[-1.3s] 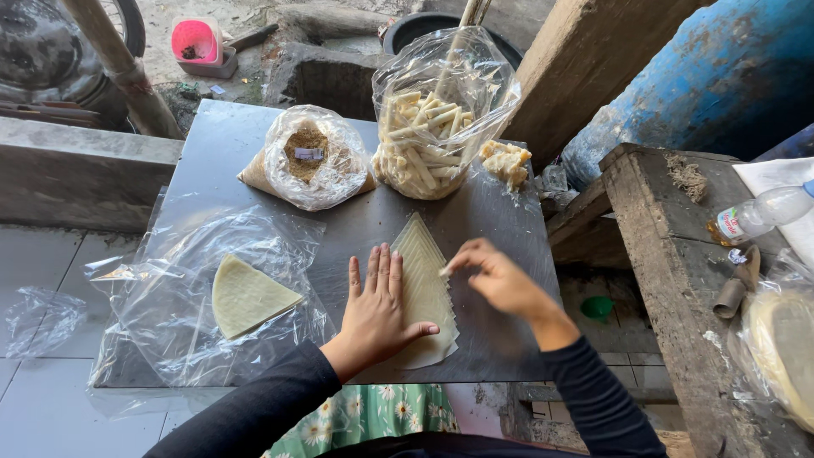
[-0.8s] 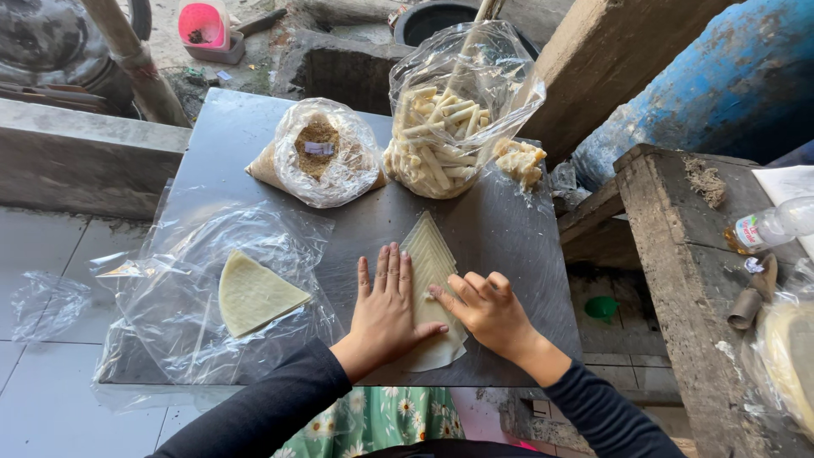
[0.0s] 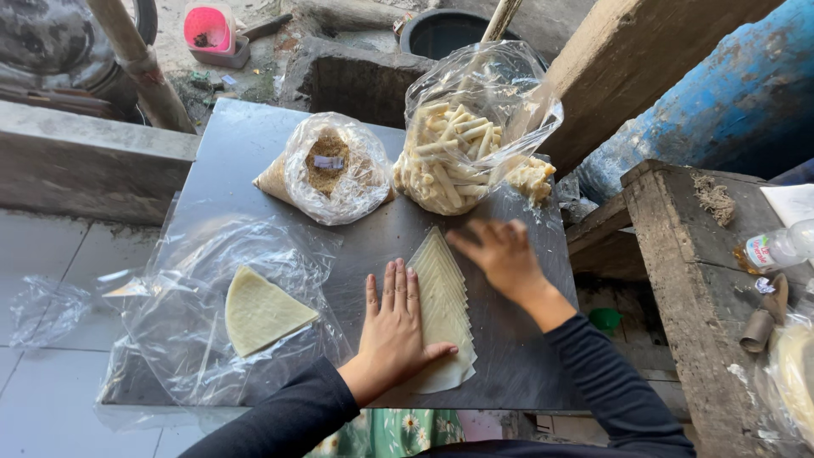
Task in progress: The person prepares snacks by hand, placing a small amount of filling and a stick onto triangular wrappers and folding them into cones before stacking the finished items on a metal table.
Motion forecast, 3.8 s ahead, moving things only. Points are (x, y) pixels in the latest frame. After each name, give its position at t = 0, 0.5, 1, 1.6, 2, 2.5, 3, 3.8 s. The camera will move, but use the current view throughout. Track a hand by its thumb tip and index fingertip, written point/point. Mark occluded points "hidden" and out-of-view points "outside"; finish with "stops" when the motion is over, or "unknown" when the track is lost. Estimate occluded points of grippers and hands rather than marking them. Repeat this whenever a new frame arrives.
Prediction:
small dab of pale paste: hidden (540, 202) (436, 295) hidden hidden hidden hidden hidden
right hand: (481, 247)/(453, 236) (545, 215)/(537, 208) (470, 291)/(439, 283) (464, 256)/(429, 249) (481, 244)/(445, 234) (467, 246)/(436, 232) (471, 240)/(453, 225) (575, 319)/(615, 291)

